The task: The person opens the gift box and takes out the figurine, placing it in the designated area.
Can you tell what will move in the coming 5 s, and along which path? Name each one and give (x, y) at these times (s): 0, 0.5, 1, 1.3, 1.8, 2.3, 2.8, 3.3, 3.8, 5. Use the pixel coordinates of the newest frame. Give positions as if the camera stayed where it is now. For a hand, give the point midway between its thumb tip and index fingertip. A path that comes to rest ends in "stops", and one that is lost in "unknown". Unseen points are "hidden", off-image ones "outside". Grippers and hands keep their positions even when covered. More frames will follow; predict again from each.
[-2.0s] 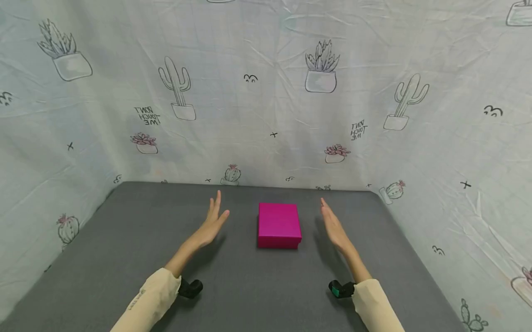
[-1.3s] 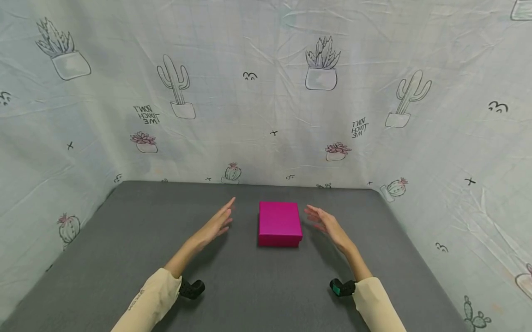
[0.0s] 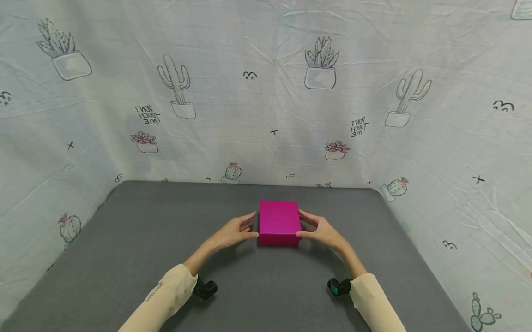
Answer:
magenta gift box lid: (280, 219) (280, 220) (280, 219) (280, 219) (281, 215) (285, 210) (294, 207) (304, 206) (314, 206) (331, 208)
left hand: (254, 224) (260, 227) (260, 225) (260, 224) (261, 220) (264, 215) (273, 212) (284, 210) (293, 209) (313, 211)
right hand: (296, 223) (294, 225) (294, 225) (294, 224) (295, 220) (299, 214) (308, 212) (319, 211) (329, 211) (347, 213)

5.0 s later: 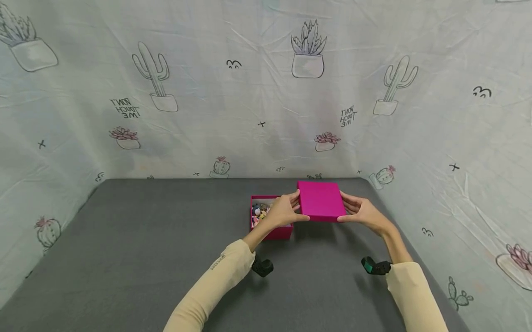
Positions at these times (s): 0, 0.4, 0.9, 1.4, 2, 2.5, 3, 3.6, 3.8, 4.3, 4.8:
magenta gift box lid: (321, 200) (325, 202) (328, 201) (332, 201) (339, 200) (335, 200) (333, 203) (338, 206) (338, 207) (333, 209) (332, 212)
left hand: (303, 205) (305, 206) (309, 206) (314, 208) (322, 204) (324, 207) (319, 214) (324, 225) (325, 222) (320, 222) (319, 226)
right hand: (337, 205) (341, 195) (352, 188) (355, 194) (360, 196) (363, 206) (358, 212) (361, 217) (360, 218) (354, 218) (353, 222)

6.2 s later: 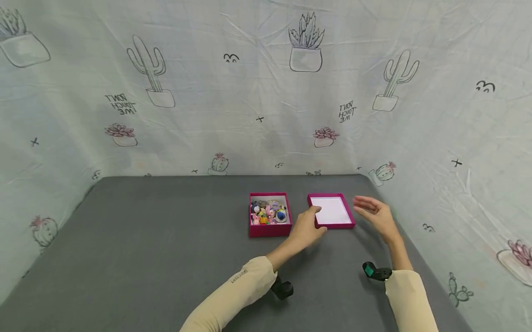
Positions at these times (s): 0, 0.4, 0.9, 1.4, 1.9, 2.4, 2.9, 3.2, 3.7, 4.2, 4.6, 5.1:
left hand: (322, 219) (311, 215) (290, 211) (271, 208) (255, 206) (251, 207) (250, 209) (250, 209) (250, 209) (252, 209) stops
right hand: (355, 205) (342, 205) (325, 208) (308, 211) (295, 213) (290, 217) (287, 218) stops

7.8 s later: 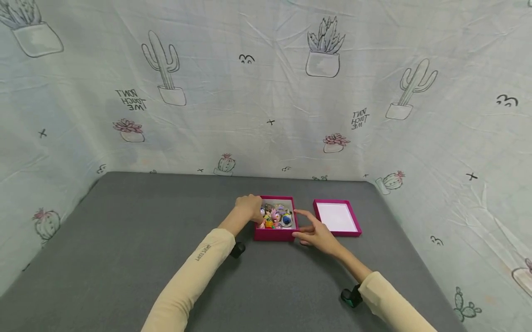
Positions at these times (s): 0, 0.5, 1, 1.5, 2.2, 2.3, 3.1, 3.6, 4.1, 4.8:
small white and dark blue figurine: (263, 212) (263, 212) hidden hidden hidden hidden (264, 213) (265, 212) (263, 206) (251, 193)
left hand: (256, 218) (257, 216) (258, 212) (259, 213) (258, 213) (257, 213) (260, 212) (261, 212) (262, 210) (252, 193)

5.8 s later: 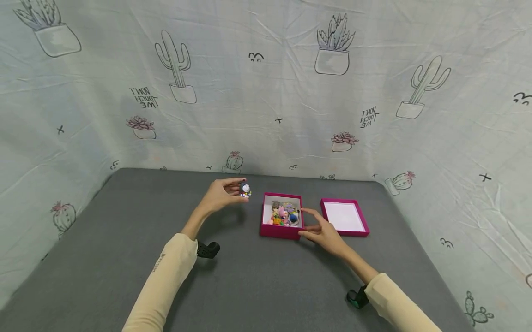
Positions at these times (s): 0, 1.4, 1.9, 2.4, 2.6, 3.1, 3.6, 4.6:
small white and dark blue figurine: (245, 191) (220, 199) (214, 203) (217, 203) (218, 203) (222, 205) (230, 207) (235, 213)
left hand: (244, 191) (216, 199) (211, 203) (214, 203) (215, 204) (219, 206) (226, 207) (233, 214)

